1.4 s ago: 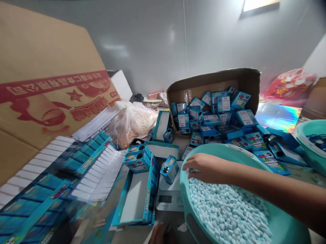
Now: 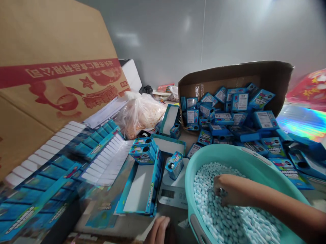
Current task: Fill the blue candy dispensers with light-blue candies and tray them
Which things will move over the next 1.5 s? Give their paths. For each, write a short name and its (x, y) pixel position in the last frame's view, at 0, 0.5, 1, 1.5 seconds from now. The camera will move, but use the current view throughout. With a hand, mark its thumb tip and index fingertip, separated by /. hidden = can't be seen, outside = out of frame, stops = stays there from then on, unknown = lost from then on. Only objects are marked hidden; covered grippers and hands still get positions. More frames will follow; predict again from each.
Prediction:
blue box-shaped candy dispenser: (175, 165) (175, 165) (175, 164) (182, 162)
right hand: (225, 206)/(219, 200) (226, 198)/(221, 195) (220, 188)/(215, 184) (222, 185)/(214, 181)

